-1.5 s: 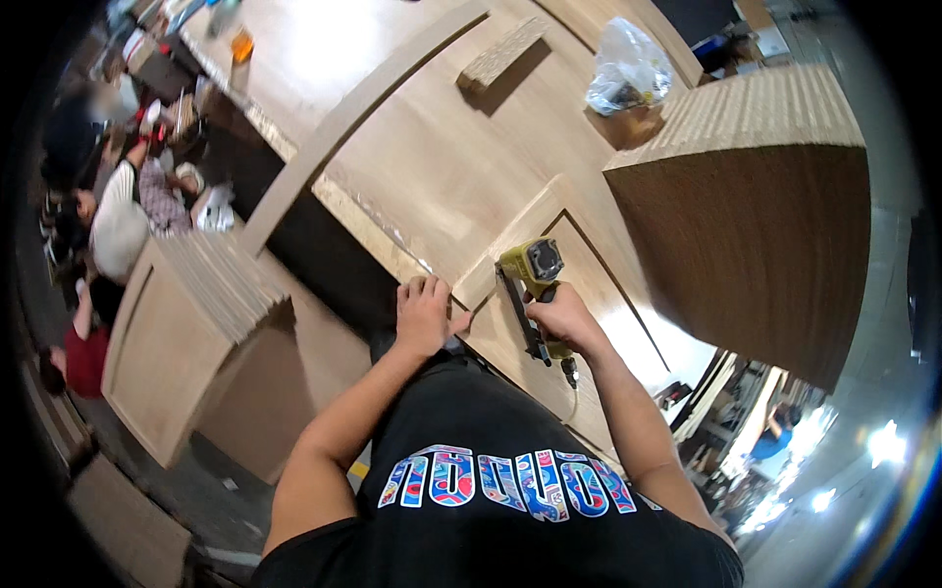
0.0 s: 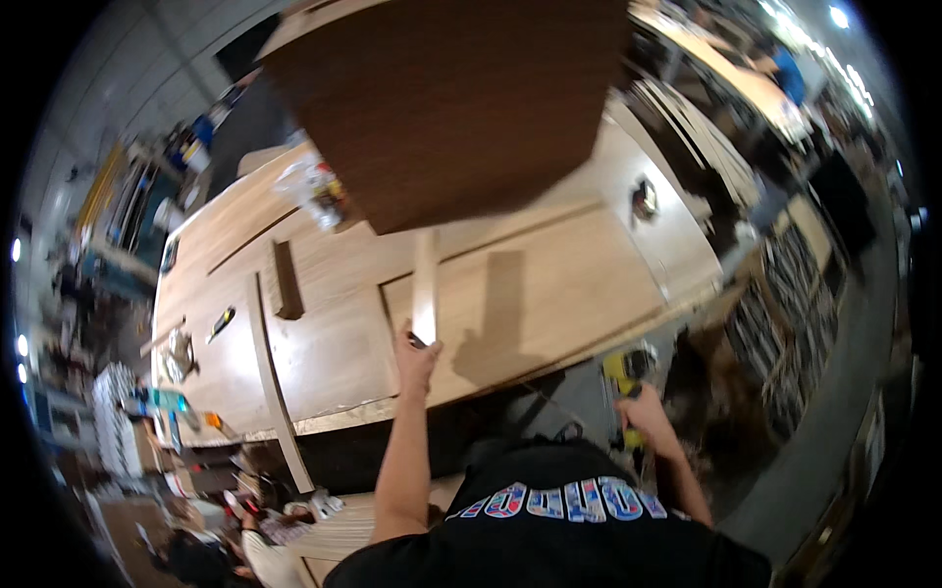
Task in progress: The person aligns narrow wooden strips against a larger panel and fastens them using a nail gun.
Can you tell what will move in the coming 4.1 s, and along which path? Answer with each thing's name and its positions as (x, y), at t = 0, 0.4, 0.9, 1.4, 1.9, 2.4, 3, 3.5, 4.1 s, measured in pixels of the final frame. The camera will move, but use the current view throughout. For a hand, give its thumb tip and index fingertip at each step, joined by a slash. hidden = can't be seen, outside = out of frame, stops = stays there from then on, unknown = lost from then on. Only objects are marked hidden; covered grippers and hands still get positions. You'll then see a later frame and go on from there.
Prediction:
yellow pneumatic nail gun: (627, 385) (700, 384) (768, 313) (736, 238) (714, 218) (706, 220) (696, 217) (644, 194) (625, 197)
short wooden strip: (425, 287) (571, 300) (594, 282) (609, 258) (611, 260) (615, 257) (615, 255) (619, 243) (620, 235)
left hand: (440, 340)/(416, 320) (579, 348)/(548, 321) (606, 277)/(587, 254) (611, 248)/(594, 225) (610, 252)/(594, 229) (612, 248)/(598, 225) (616, 246)/(599, 225) (622, 246)/(606, 220) (625, 246)/(608, 220)
right hand: (619, 403)/(620, 389) (689, 395)/(694, 378) (759, 322)/(763, 315) (732, 248)/(733, 242) (712, 223)/(708, 217) (704, 228)/(703, 223) (696, 225)/(692, 220) (646, 206)/(649, 206) (629, 206)/(623, 208)

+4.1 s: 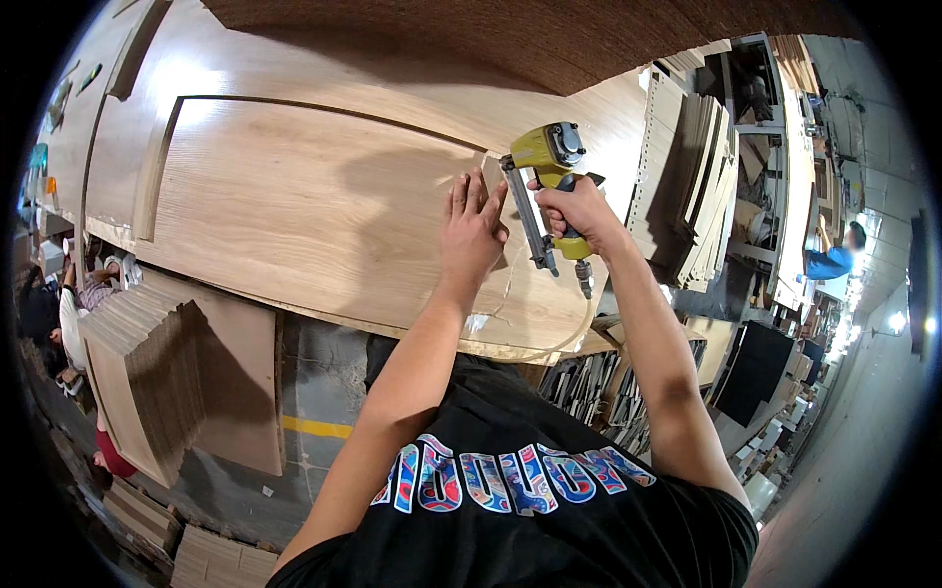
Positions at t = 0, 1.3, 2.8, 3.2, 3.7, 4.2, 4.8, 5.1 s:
yellow pneumatic nail gun: (548, 181) (521, 283) (542, 283) (584, 263) (545, 182) (544, 179) (538, 170) (536, 167)
short wooden strip: (495, 215) (469, 223) (476, 232) (486, 221) (494, 213) (493, 211) (479, 219) (479, 228)
left hand: (497, 226)/(503, 181) (481, 214)/(493, 175) (485, 216)/(490, 178) (492, 221)/(498, 179) (497, 221)/(502, 181) (499, 221)/(501, 181) (477, 281)/(468, 240) (473, 289)/(461, 253)
right hand: (537, 196)/(532, 189) (497, 119)/(491, 109) (525, 314)/(569, 282) (573, 283)/(576, 290) (543, 206)/(535, 201) (544, 206)/(537, 201) (541, 199)/(541, 203) (539, 196)/(539, 196)

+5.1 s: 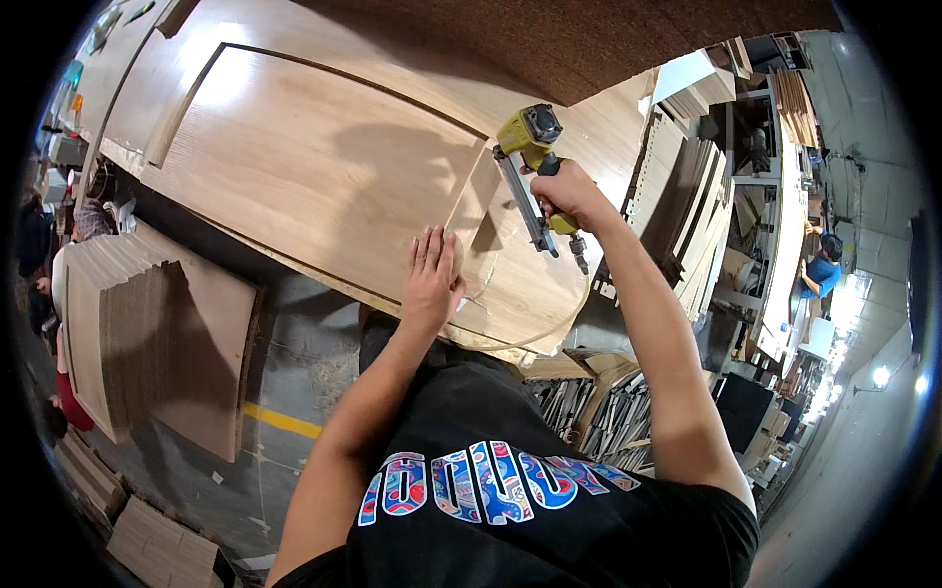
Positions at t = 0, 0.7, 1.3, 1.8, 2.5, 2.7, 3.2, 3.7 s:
yellow pneumatic nail gun: (533, 162) (529, 197) (526, 195) (512, 232) (505, 253) (496, 276) (496, 285) (534, 272)
left hand: (457, 276)/(450, 234) (457, 278)/(449, 239) (460, 276)/(450, 238) (462, 277)/(452, 237) (455, 288)/(427, 265) (456, 287)/(424, 265) (459, 290)/(428, 267) (443, 295)/(420, 268)
right hand: (532, 186)/(532, 189) (528, 222)/(530, 230) (528, 225)/(527, 222) (514, 261)/(521, 271) (511, 282)/(514, 279) (502, 305)/(503, 291) (499, 314)/(497, 299) (534, 308)/(555, 271)

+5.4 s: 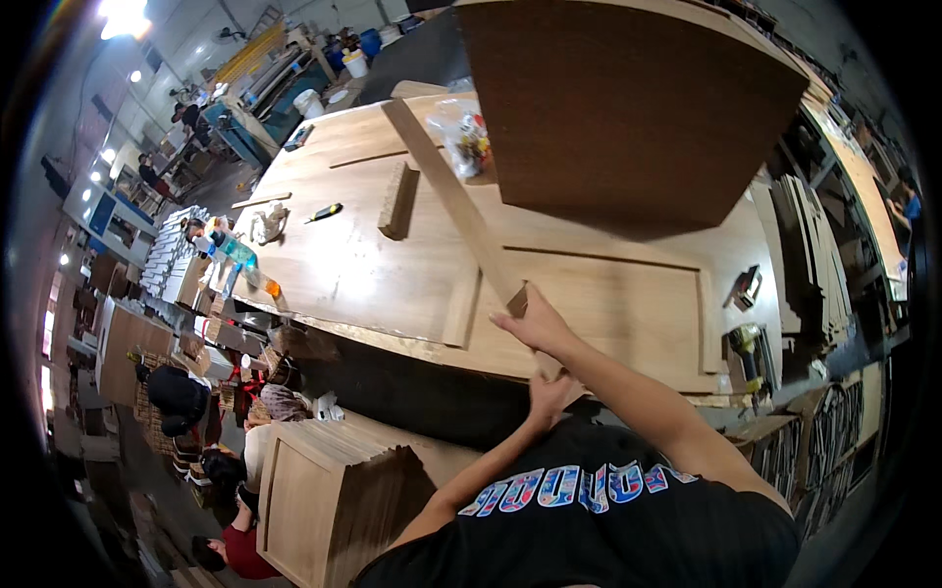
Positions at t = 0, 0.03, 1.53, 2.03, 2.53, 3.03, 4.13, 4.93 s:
long wooden strip: (478, 243) (488, 232) (621, 354) (674, 361) (718, 355) (714, 354) (639, 352) (641, 354)
left hand: (570, 366)/(563, 355) (585, 371)/(576, 356) (555, 389)/(566, 354) (663, 397)/(679, 368) (661, 398)/(677, 372) (662, 394)/(675, 364) (434, 362)/(412, 362) (431, 362)/(410, 361)
right hand: (501, 311)/(527, 285) (514, 312)/(538, 284) (663, 391)/(677, 365) (702, 387)/(706, 388) (702, 389)/(703, 389) (701, 389)/(702, 391) (708, 393)/(713, 392) (708, 393)/(712, 391)

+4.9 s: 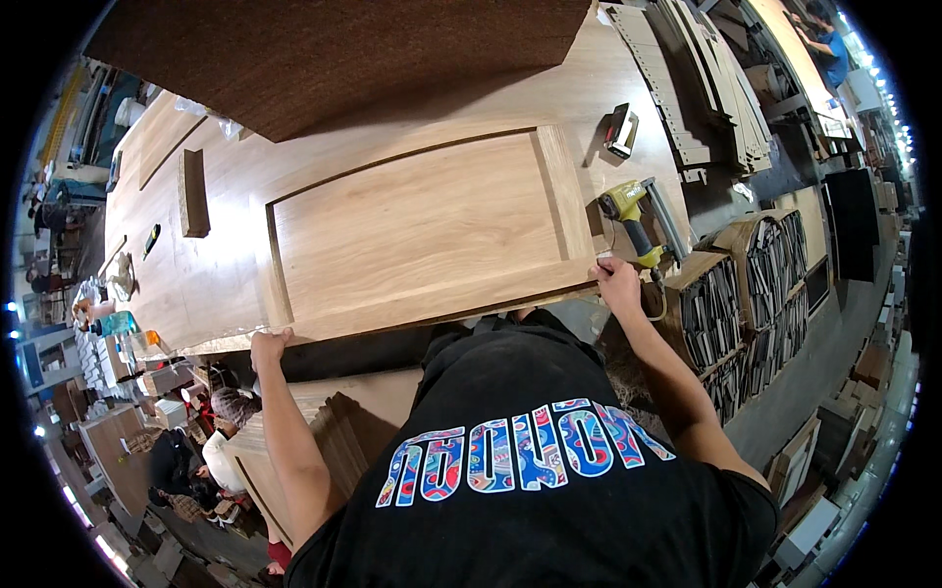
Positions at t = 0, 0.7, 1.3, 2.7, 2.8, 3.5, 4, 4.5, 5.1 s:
yellow pneumatic nail gun: (634, 216) (634, 216) (633, 213) (616, 292) (616, 292) (613, 292) (589, 295) (577, 294) (582, 300)
left hand: (290, 332)/(274, 339) (507, 310)/(500, 266) (519, 301)/(523, 264) (523, 302)/(530, 266) unknown
right hand: (595, 269)/(601, 263) (593, 268)/(601, 265) (603, 258)/(616, 239) (611, 315)/(608, 299) (611, 315)/(607, 300) (612, 316)/(609, 303) (593, 319)/(593, 312) (585, 323)/(584, 314) (588, 322)/(584, 308)

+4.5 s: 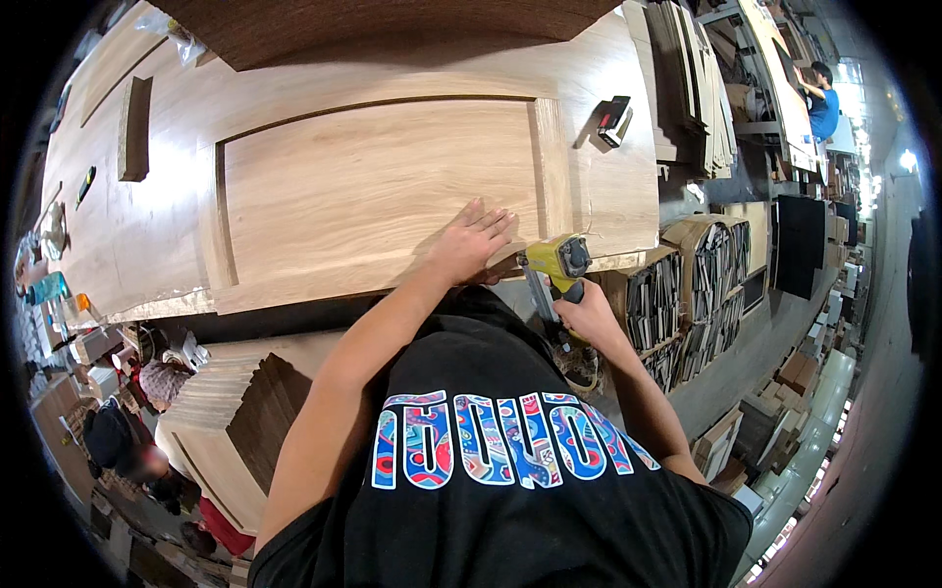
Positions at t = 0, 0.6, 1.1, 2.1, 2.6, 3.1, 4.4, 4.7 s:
yellow pneumatic nail gun: (556, 275) (559, 278) (532, 279) (487, 277) (453, 268) (427, 263) (402, 263) (390, 256)
long wooden strip: (390, 272) (387, 272) (383, 272) (377, 271) (380, 269) (362, 274) (332, 279) (328, 278)
left hand: (492, 271)/(507, 238) (435, 283)/(449, 240) (354, 294)/(362, 254) (356, 288)/(366, 251) (351, 264)/(368, 246) (291, 295)/(288, 256) stops
right hand: (557, 304)/(554, 294) (557, 302)/(553, 287) (527, 305)/(520, 286) (485, 309)/(493, 292) (454, 298)/(472, 290) (430, 299)/(454, 287) (404, 296)/(401, 276) (390, 293)/(385, 271)

